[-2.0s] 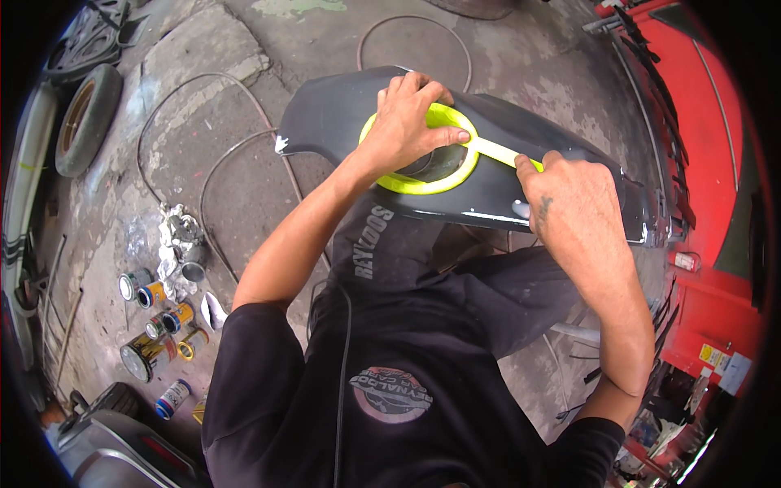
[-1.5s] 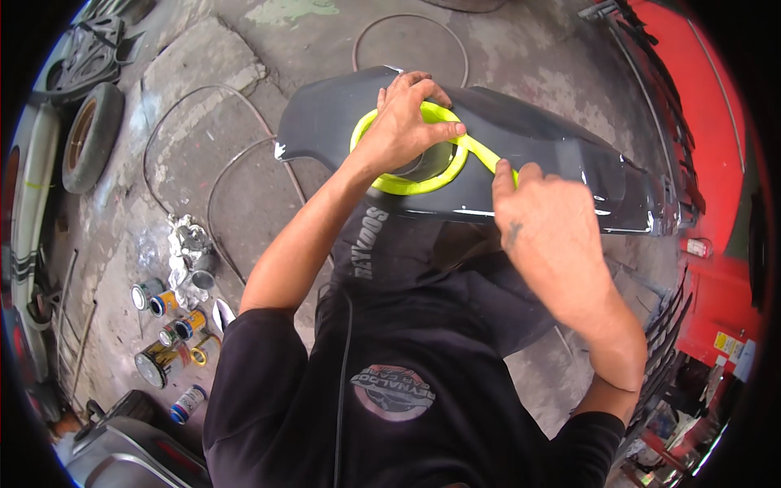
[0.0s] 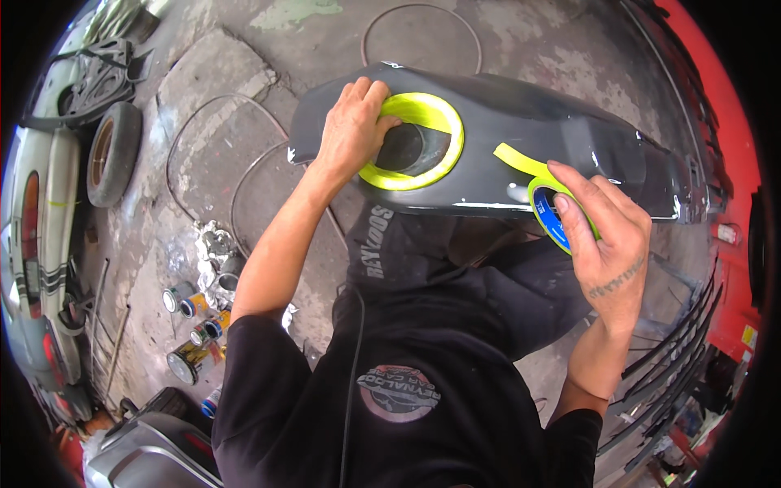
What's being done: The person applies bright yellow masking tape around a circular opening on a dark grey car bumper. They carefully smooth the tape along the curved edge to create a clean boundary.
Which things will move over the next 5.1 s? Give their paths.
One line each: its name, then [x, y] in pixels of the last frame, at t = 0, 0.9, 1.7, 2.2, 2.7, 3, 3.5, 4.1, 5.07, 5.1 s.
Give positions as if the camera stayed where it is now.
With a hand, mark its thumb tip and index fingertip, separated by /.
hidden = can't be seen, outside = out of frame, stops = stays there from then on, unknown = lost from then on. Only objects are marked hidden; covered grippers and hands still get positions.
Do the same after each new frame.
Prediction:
dark grey bumper panel with circular opening: [486, 146] [489, 143] [481, 151] [479, 149] [472, 140] [470, 140] [469, 140] [476, 170] [476, 182] [478, 183]
roll of yellow masking tape: [563, 215] [576, 210] [582, 188] [579, 183] [550, 193] [562, 182] [598, 129] [628, 227] [488, 268] [483, 265]
left hand: [394, 121]/[383, 98] [387, 124]/[377, 101] [377, 128]/[368, 111] [396, 149]/[398, 134] [355, 123]/[346, 114] [357, 117]/[343, 114] [353, 122]/[343, 108] [349, 154]/[340, 139] [348, 168]/[336, 154] [350, 174]/[340, 164]
right hand: [562, 199]/[558, 168] [581, 200]/[580, 163] [609, 176]/[599, 142] [610, 183]/[595, 145] [579, 179]/[563, 153] [584, 163]/[569, 133] [628, 112]/[612, 88] [667, 228]/[656, 183] [499, 281]/[488, 246] [491, 284]/[481, 251]

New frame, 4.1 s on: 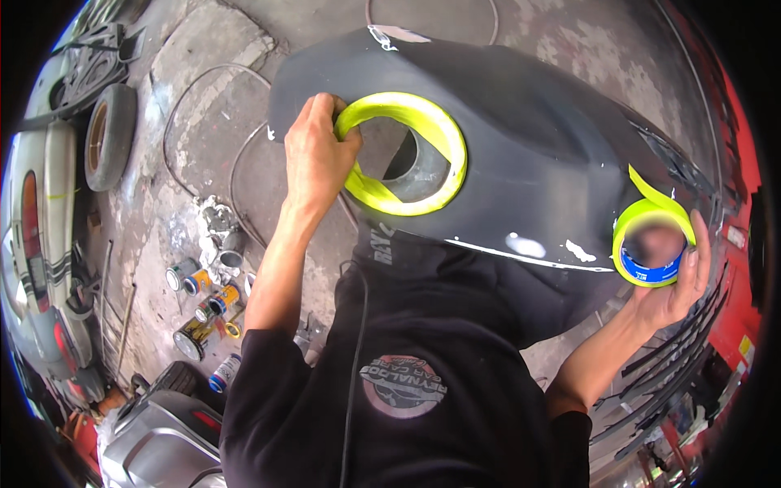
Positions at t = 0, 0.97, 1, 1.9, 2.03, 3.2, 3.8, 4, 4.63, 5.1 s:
dark grey bumper panel with circular opening: [493, 152] [493, 168] [495, 169] [485, 190] stops
roll of yellow masking tape: [653, 244] [502, 281] [496, 277] [433, 286] [451, 288] [433, 286] [432, 284] [432, 281] [433, 273] [439, 274]
left hand: [351, 131]/[341, 115] [350, 148]/[335, 134] [352, 156]/[340, 144] [372, 190]/[368, 182] [383, 183]/[384, 173] [381, 185]/[381, 180] [377, 184]/[376, 173] [375, 191]/[382, 179] [386, 212]/[393, 200] [400, 228]/[399, 216]
right hand: [692, 255]/[689, 202] [512, 295]/[504, 258] [503, 297]/[496, 262] [430, 312]/[416, 275] [444, 300]/[435, 259] [428, 286]/[424, 254] [425, 284]/[426, 259] [429, 281]/[429, 260] [434, 292]/[434, 273] [436, 295]/[437, 272]

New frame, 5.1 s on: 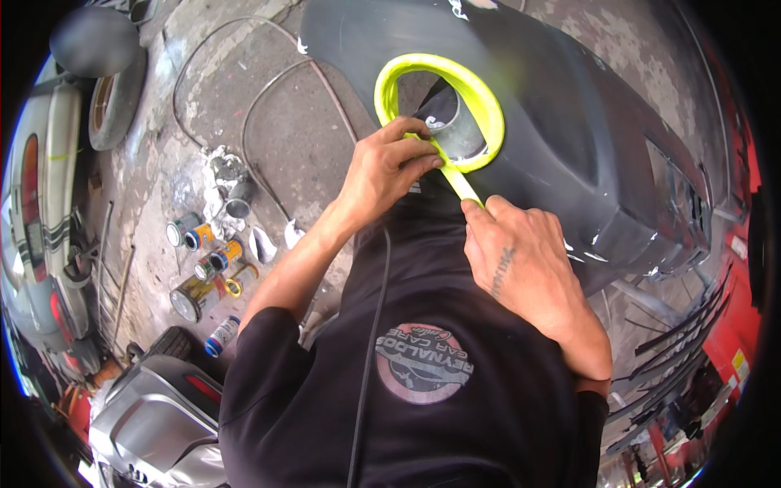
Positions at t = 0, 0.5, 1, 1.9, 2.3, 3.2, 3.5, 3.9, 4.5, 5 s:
roll of yellow masking tape: [477, 210] [483, 214] [542, 233] [478, 208] [490, 211] [486, 212] [482, 207] [485, 212] [487, 215] [590, 248]
left hand: [434, 163]/[433, 150] [438, 169]/[434, 154] [444, 182]/[450, 161] [447, 166]/[445, 169] [425, 126]/[422, 122] [423, 126]/[422, 112] [433, 141]/[435, 132] [445, 165]/[444, 146] [451, 172]/[448, 153] [452, 169]/[450, 152]
right hand: [474, 232]/[474, 209] [483, 234]/[479, 210] [560, 238]/[538, 201] [489, 218]/[478, 185] [491, 222]/[486, 182] [488, 216]/[482, 185] [486, 224]/[483, 199] [493, 225]/[491, 207] [496, 222]/[493, 204] [596, 231]/[582, 191]

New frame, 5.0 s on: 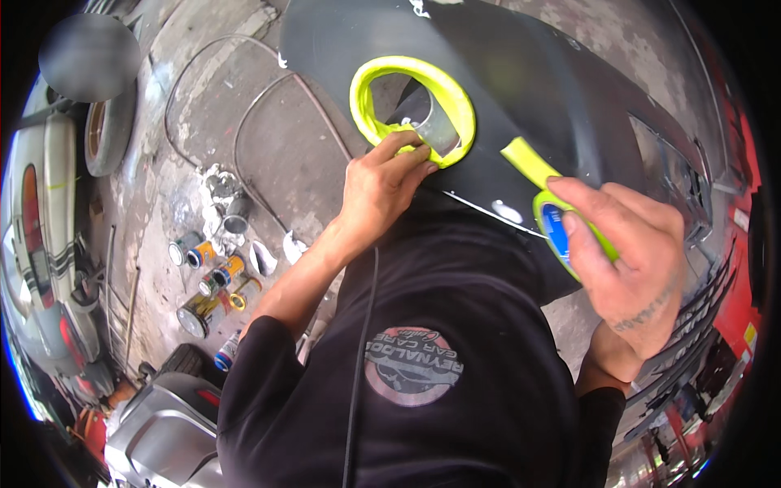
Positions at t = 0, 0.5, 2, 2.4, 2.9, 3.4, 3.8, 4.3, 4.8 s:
roll of yellow masking tape: [572, 235] [538, 225] [492, 213] [491, 215] [484, 213] [493, 217] [501, 210] [569, 226] [512, 219]
left hand: [433, 168]/[430, 151] [417, 158]/[417, 137] [411, 126]/[408, 120] [411, 127]/[408, 122] [416, 140]/[420, 131] [439, 170]/[438, 156] [440, 170]/[440, 158] [450, 164]/[445, 156] [421, 142]/[417, 127]
right hand: [578, 217]/[558, 178] [541, 203]/[524, 171] [489, 216]/[484, 184] [484, 222]/[479, 192] [490, 224]/[484, 200] [499, 223]/[496, 206] [512, 213]/[503, 193] [574, 206]/[556, 175] [515, 209]/[504, 186]

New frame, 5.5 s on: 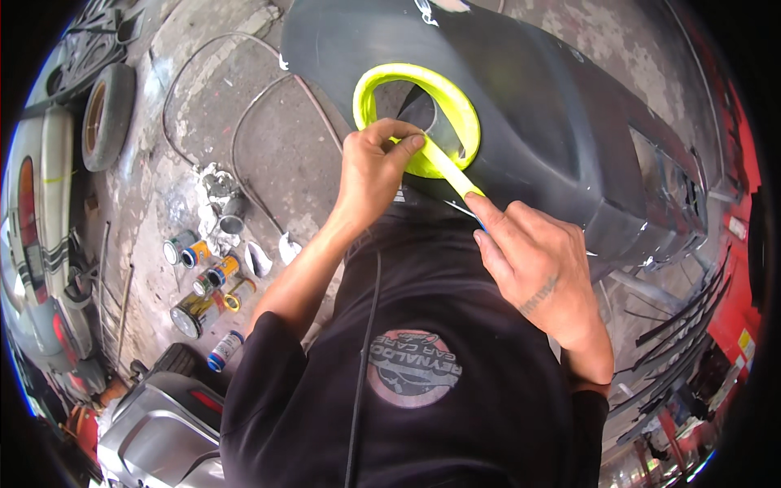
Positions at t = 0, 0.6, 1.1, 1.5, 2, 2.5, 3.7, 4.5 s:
roll of yellow masking tape: [484, 221] [469, 192] [467, 190] [474, 204] [483, 210] [475, 213] [483, 212] [484, 202]
left hand: [417, 138]/[415, 134] [426, 126]/[423, 123] [423, 125]/[420, 118] [424, 137]/[429, 129] [453, 165]/[441, 152] [455, 166]/[442, 152] [423, 131]/[421, 128] [426, 119]/[426, 114]
right hand: [486, 235]/[474, 199] [479, 202]/[470, 174] [478, 198]/[469, 172] [482, 226]/[477, 193] [487, 223]/[486, 201] [476, 242]/[474, 207] [494, 241]/[473, 198] [482, 230]/[471, 190]

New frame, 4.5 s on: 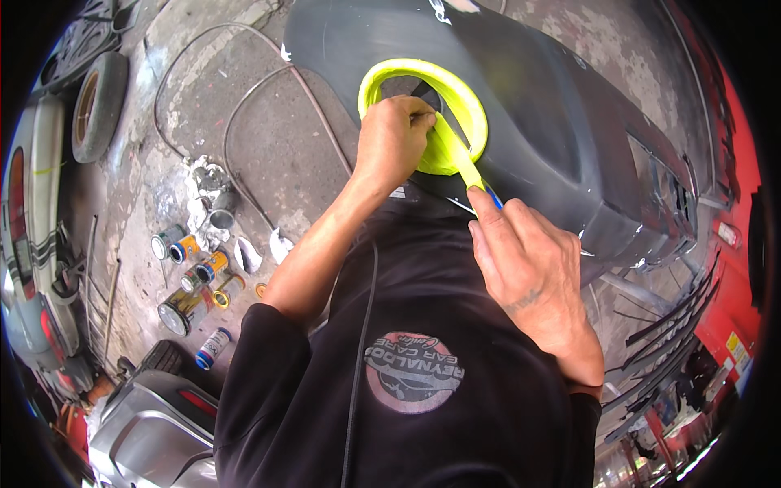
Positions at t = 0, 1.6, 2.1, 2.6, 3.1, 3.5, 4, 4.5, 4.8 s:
roll of yellow masking tape: [489, 203] [496, 220] [492, 225] [541, 259] [538, 240] [537, 242] [494, 217] [494, 203] [488, 202]
left hand: [429, 117]/[429, 112] [463, 158]/[457, 147] [466, 158]/[458, 151] [447, 184]/[456, 158] [448, 150]/[442, 125] [460, 159]/[446, 136] [432, 131]/[429, 130] [433, 106]/[430, 100] [435, 107]/[432, 101]
right hand: [486, 230]/[477, 190] [499, 232]/[498, 207] [492, 245]/[485, 222] [541, 267]/[537, 223] [537, 242]/[534, 201] [528, 241]/[530, 201] [496, 236]/[483, 193] [488, 229]/[482, 192] [486, 233]/[477, 195]

